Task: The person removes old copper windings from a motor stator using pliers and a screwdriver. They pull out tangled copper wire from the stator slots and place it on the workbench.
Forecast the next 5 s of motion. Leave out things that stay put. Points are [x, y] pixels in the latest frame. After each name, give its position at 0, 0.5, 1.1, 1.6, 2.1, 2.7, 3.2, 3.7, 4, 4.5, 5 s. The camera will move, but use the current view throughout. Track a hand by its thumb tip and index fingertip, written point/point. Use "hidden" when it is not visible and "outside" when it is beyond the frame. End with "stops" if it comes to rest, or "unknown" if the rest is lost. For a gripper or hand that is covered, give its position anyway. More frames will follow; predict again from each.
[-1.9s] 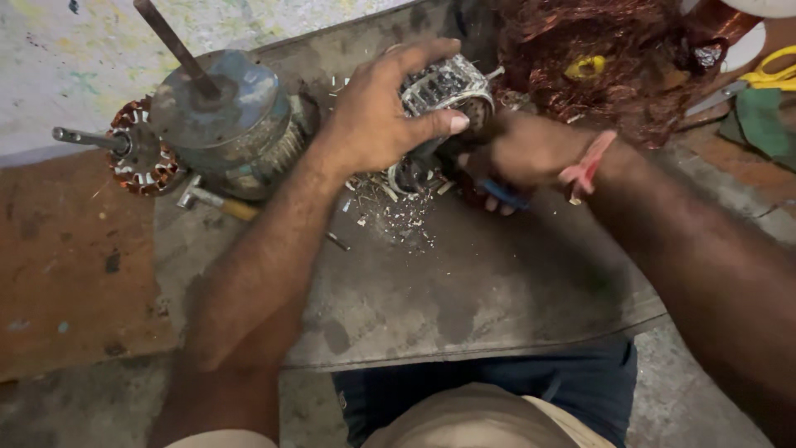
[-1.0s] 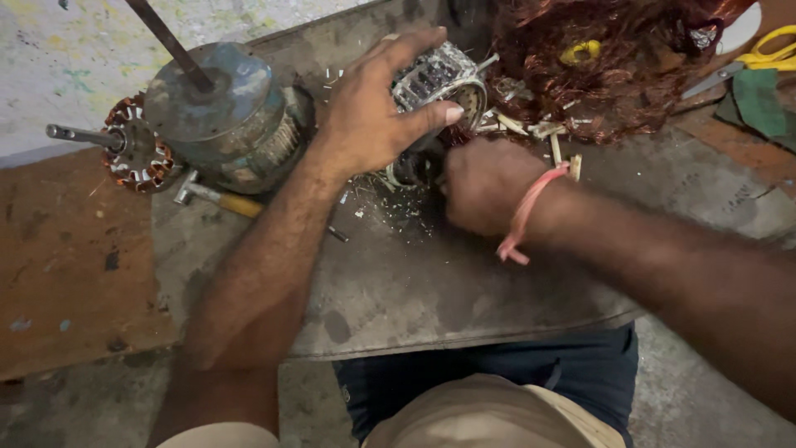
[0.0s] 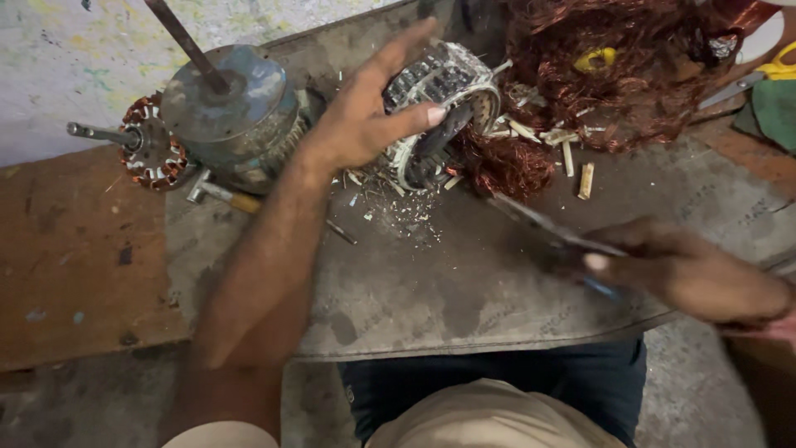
blue-handled pliers: [560, 239] [621, 108] stops
tangled copper winding bundle: [507, 164] [507, 164] [517, 153] [517, 151] [516, 154] [519, 153] [520, 150] [510, 152] [480, 156] [494, 159] [488, 160]
left hand: [440, 117]/[429, 23] [417, 105]/[416, 62] [418, 107]/[424, 78] [418, 109]/[426, 81] [411, 110]/[426, 85] [417, 108]/[429, 82] [417, 107]/[427, 81] [411, 108]/[422, 81] [409, 108]/[421, 83] [404, 103]/[410, 87] [402, 107]/[397, 93]
right hand: [600, 265]/[572, 263] [606, 134]/[641, 110] [449, 182]/[447, 161] [458, 182]/[452, 161] [449, 179]/[442, 164] [448, 166]/[454, 148] [450, 176]/[447, 160] [433, 173]/[455, 167] [480, 159]/[493, 171] [583, 128]/[562, 175] [517, 152]/[503, 179]

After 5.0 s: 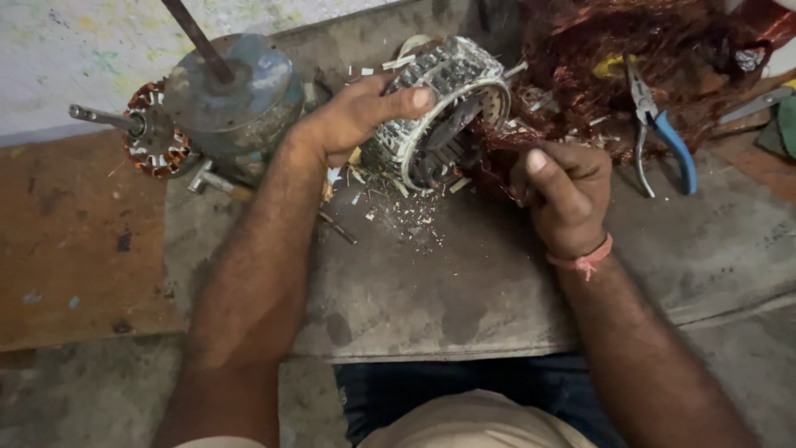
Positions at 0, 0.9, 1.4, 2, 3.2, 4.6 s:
blue-handled pliers: [650, 117] [650, 117] [650, 117] [650, 117] [650, 117] [587, 283]
tangled copper winding bundle: [505, 162] [497, 160] [494, 158] [499, 163] [506, 165] [539, 168]
left hand: [418, 102]/[412, 86] [415, 98]/[416, 82] [412, 89]/[426, 85] [425, 99]/[423, 88] [418, 90]/[424, 91] [428, 86]/[422, 73]
right hand: [537, 155]/[521, 183] [524, 161]/[515, 185] [522, 163]/[515, 184] [516, 164]/[515, 189] [566, 145]/[547, 159] [594, 299]/[571, 283]

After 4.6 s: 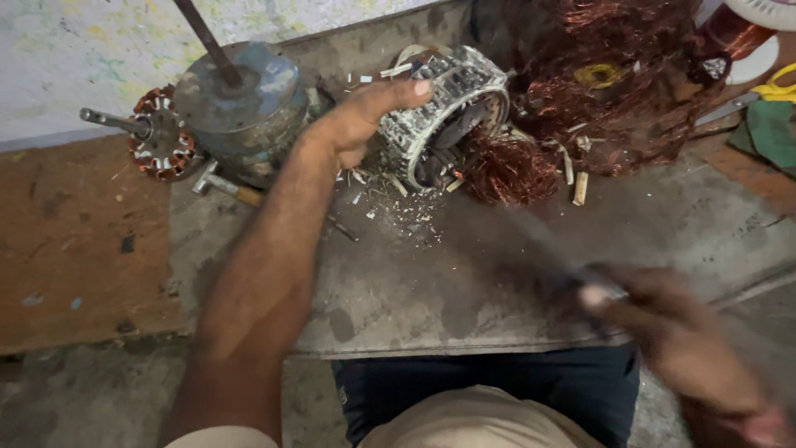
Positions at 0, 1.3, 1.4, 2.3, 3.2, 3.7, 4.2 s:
blue-handled pliers: [572, 276] [499, 203] [488, 189] [464, 155] [452, 165] [465, 175] [463, 164]
left hand: [421, 97]/[414, 86] [417, 94]/[434, 97] [419, 94]/[438, 99] [423, 95]/[436, 81] [449, 102]/[440, 54] [458, 114]/[446, 56] [461, 108]/[446, 59]
right hand: [579, 291]/[558, 278] [512, 249]/[526, 238] [497, 232]/[517, 226] [480, 194]/[493, 197] [463, 182]/[476, 171] [478, 164]/[465, 188] [480, 201]/[498, 203]

